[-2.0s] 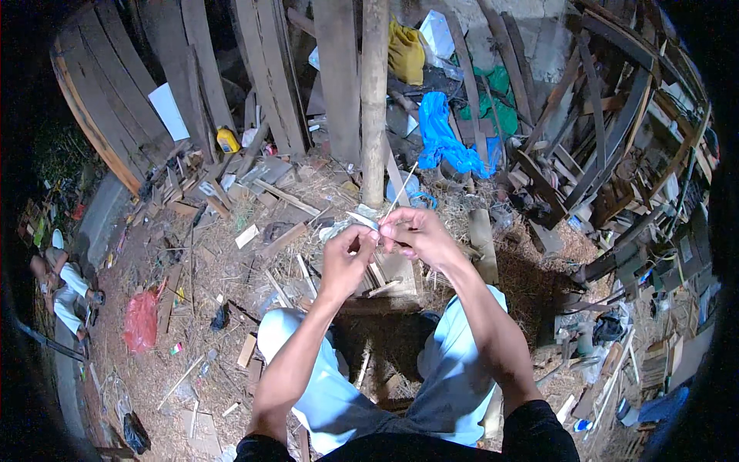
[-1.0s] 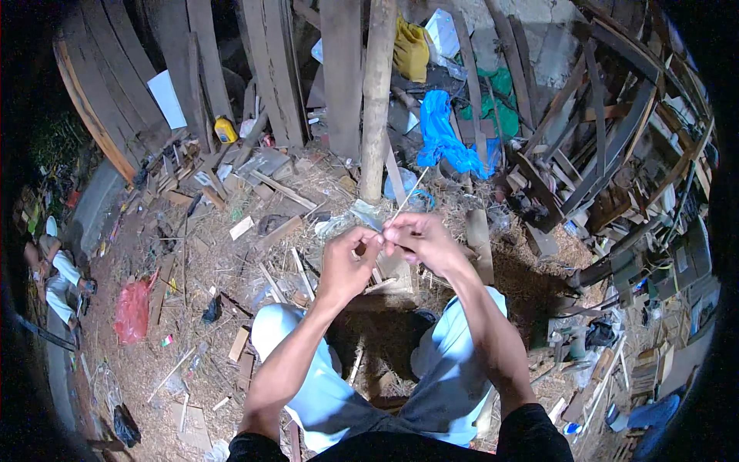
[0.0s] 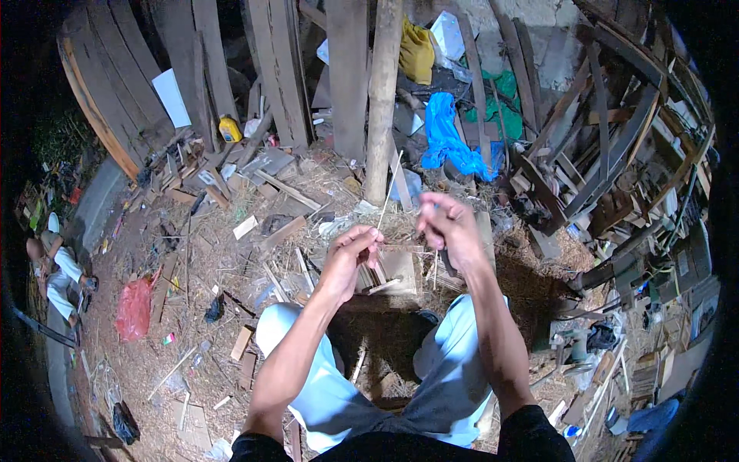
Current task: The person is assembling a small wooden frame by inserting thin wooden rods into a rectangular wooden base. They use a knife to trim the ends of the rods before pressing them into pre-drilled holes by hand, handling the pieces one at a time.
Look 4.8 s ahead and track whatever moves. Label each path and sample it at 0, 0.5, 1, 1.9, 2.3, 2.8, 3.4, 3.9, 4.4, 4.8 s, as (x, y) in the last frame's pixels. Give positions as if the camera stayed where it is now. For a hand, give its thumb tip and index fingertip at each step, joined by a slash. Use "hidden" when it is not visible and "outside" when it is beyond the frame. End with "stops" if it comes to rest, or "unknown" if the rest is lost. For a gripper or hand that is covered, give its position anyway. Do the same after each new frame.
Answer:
thin wooden rod: (389, 193) (408, 204) (401, 218) (384, 210) (360, 207) (347, 237) hidden hidden hidden (391, 223)
knife with dark handle: (432, 229) (406, 225) (469, 197) (405, 231) (409, 231) (416, 268) (393, 272) (396, 266) (399, 260) (399, 260)
small wooden frame with rods: (376, 273) (376, 273) (376, 273) (376, 273) (376, 273) (376, 273) (376, 273) (365, 265) (369, 267) (373, 257)
left hand: (374, 230)/(380, 238) (385, 240)/(388, 247) (381, 250)/(383, 252) (383, 234)/(385, 237) (375, 226)/(377, 221) (346, 247)/(347, 247) (365, 268)/(363, 269) (375, 266)/(377, 267) (363, 266)/(360, 265) (363, 249)/(363, 252)
right hand: (426, 205)/(417, 199) (402, 221)/(398, 226) (470, 180)/(462, 187) (387, 226)/(386, 222) (388, 235)/(389, 234) (385, 254)/(388, 251) (391, 251)/(394, 249) (372, 259)/(384, 254) (373, 256)/(375, 262) (385, 219)/(388, 225)

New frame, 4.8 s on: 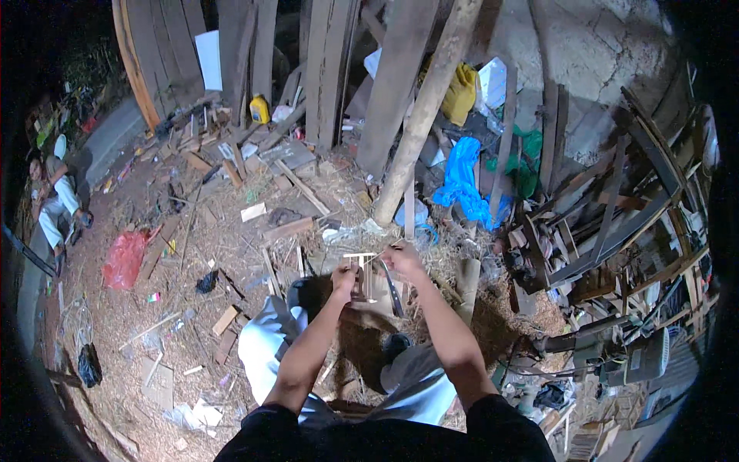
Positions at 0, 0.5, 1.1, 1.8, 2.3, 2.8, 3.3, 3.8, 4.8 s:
thin wooden rod: (387, 249) (404, 205) (415, 212) (417, 215) (416, 215) (416, 216) (412, 211) (341, 176) (300, 180)
small wooden frame with rods: (364, 277) (368, 226) (374, 226) (372, 222) (370, 221) (371, 222) (373, 225) (354, 233) (360, 198)
left hand: (354, 263)/(353, 266) (357, 227)/(356, 223) (367, 230)/(369, 229) (369, 236)/(372, 233) (370, 236)/(373, 231) (372, 236)/(374, 231) (375, 238)/(373, 232) (346, 210)/(351, 213) (331, 201)/(340, 198)
right hand: (383, 245)/(384, 250) (420, 204)/(415, 204) (431, 208)/(427, 206) (397, 220)/(398, 216) (396, 219)/(396, 216) (392, 222)/(394, 216) (389, 222)/(389, 221) (393, 232)/(397, 222) (372, 241)/(377, 224)

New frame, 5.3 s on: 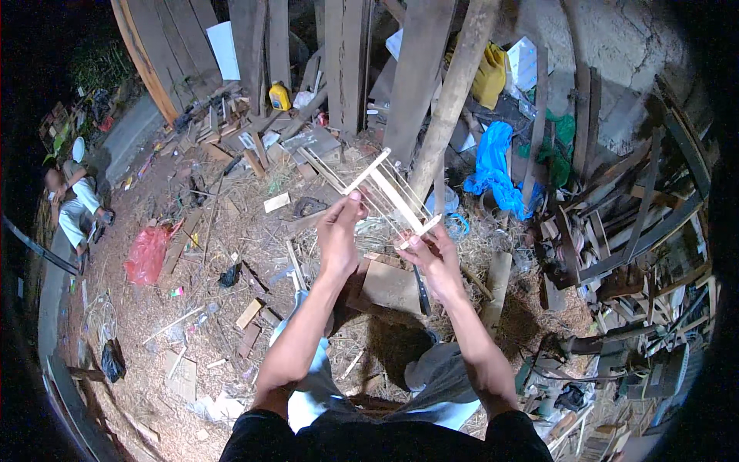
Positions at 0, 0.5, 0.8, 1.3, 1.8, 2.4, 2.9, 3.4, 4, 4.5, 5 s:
thin wooden rod: (330, 178) (326, 177) (326, 178) (370, 211) (381, 223) (387, 229) (389, 228) (380, 217) (410, 228) (429, 231) (424, 222)
small wooden frame with rods: (395, 201) (382, 207) (385, 203) (423, 196) (428, 190) (439, 198) (440, 204) (430, 211) (407, 250) (417, 255) (411, 264)
left hand: (357, 198)/(364, 195) (341, 198)/(346, 197) (345, 200)/(352, 198) (372, 210)/(383, 215) (385, 220)/(390, 220) (400, 231)/(399, 220) (400, 230)/(400, 221) (389, 223)/(388, 219) (408, 243)/(403, 235) (416, 251)/(415, 244) (413, 238)/(415, 233)
right hand: (413, 237)/(416, 221) (399, 243)/(403, 229) (406, 239)/(409, 224) (455, 213)/(460, 193) (460, 223)/(458, 216) (418, 227)/(416, 226) (421, 226)/(417, 227) (420, 236)/(420, 241) (415, 236)/(418, 235) (420, 243)/(420, 241) (423, 227)/(420, 228)

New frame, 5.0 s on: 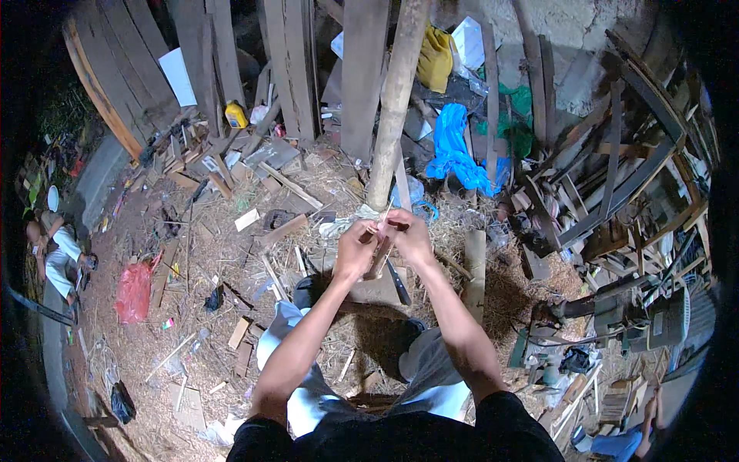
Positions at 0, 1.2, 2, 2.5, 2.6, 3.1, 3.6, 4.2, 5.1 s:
thin wooden rod: (387, 214) (399, 228) (384, 229) (352, 189) (360, 183) (348, 180) (372, 189) (390, 204) (390, 213)
knife with dark handle: (397, 282) (397, 282) (397, 282) (393, 276) (401, 275) (410, 204) (400, 209) (402, 208) (415, 207)
small wooden frame with rods: (379, 256) (374, 280) (365, 280) stops
left hand: (379, 231)/(380, 226) (355, 253)/(356, 257) (374, 241)/(374, 237) (348, 214)/(350, 214) (354, 211)/(355, 211) (349, 207)/(351, 207) (358, 213)/(356, 210) (370, 226)/(370, 220) (369, 234)/(372, 226)
right hand: (386, 219)/(384, 220) (417, 205)/(412, 208) (398, 213)/(393, 216) (387, 276)/(399, 261) (392, 273)/(402, 263) (413, 197)/(408, 200) (404, 199)/(397, 194) (397, 203)/(395, 202) (413, 201)/(410, 205)

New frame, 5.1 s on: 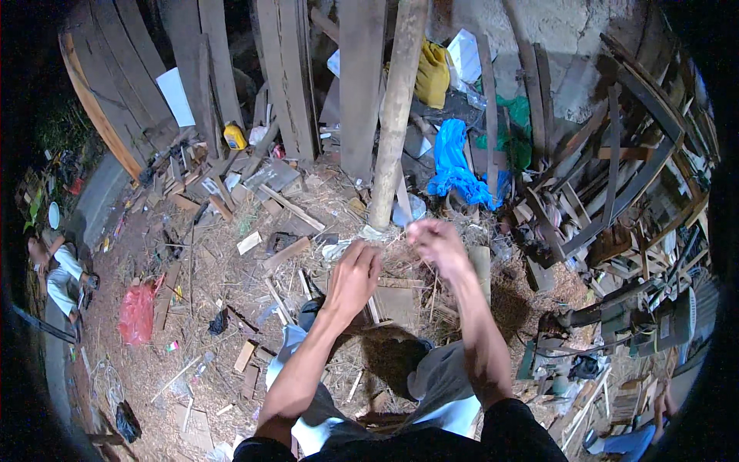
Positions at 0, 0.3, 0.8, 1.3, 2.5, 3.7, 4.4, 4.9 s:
thin wooden rod: (394, 238) (387, 226) (401, 226) (397, 238) (381, 224) (404, 229) (370, 224) (352, 226)
knife with dark handle: (420, 240) (439, 234) (397, 246) (434, 222) (473, 221) (402, 239) (485, 215) (400, 242)
left hand: (373, 260)/(376, 252) (366, 250)/(366, 244) (377, 255)/(377, 249) (372, 259)/(373, 255) (368, 252)/(368, 249) (378, 258)/(379, 252) (353, 250)/(357, 245) (371, 243)/(372, 240)
right hand: (417, 224)/(413, 229) (433, 220)/(425, 220) (394, 239)/(391, 242) (431, 218)/(429, 221) (470, 202)/(460, 208) (400, 236)/(399, 238) (478, 202)/(474, 209) (383, 241)/(385, 239)

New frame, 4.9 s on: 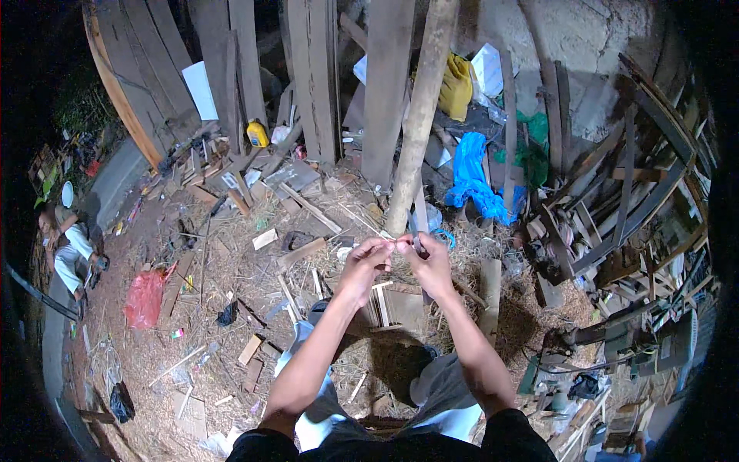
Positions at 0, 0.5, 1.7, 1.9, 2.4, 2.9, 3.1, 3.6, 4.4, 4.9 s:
thin wooden rod: (372, 229) (387, 238) (410, 244) (413, 243) (412, 247) (365, 201) (358, 202) (374, 226) (413, 239) (394, 245)
knife with dark handle: (418, 247) (433, 242) (416, 245) (436, 247) (421, 243) (481, 237) (440, 249) (419, 249) (452, 241) (424, 243)
left hand: (389, 247)/(390, 244) (363, 235)/(366, 235) (398, 256)/(401, 254) (397, 259)/(400, 259) (395, 263)/(396, 259) (361, 238)/(365, 238) (369, 233)/(372, 232) (384, 240)/(387, 240) (387, 250)/(389, 250) (383, 261)/(386, 258)
right hand: (401, 245)/(403, 244) (418, 246)/(416, 246) (419, 240)/(415, 236) (430, 233)/(427, 233) (422, 240)/(420, 247) (482, 220)/(477, 227) (429, 237)/(425, 241) (402, 250)/(401, 251) (439, 232)/(432, 238) (407, 236)/(405, 237)

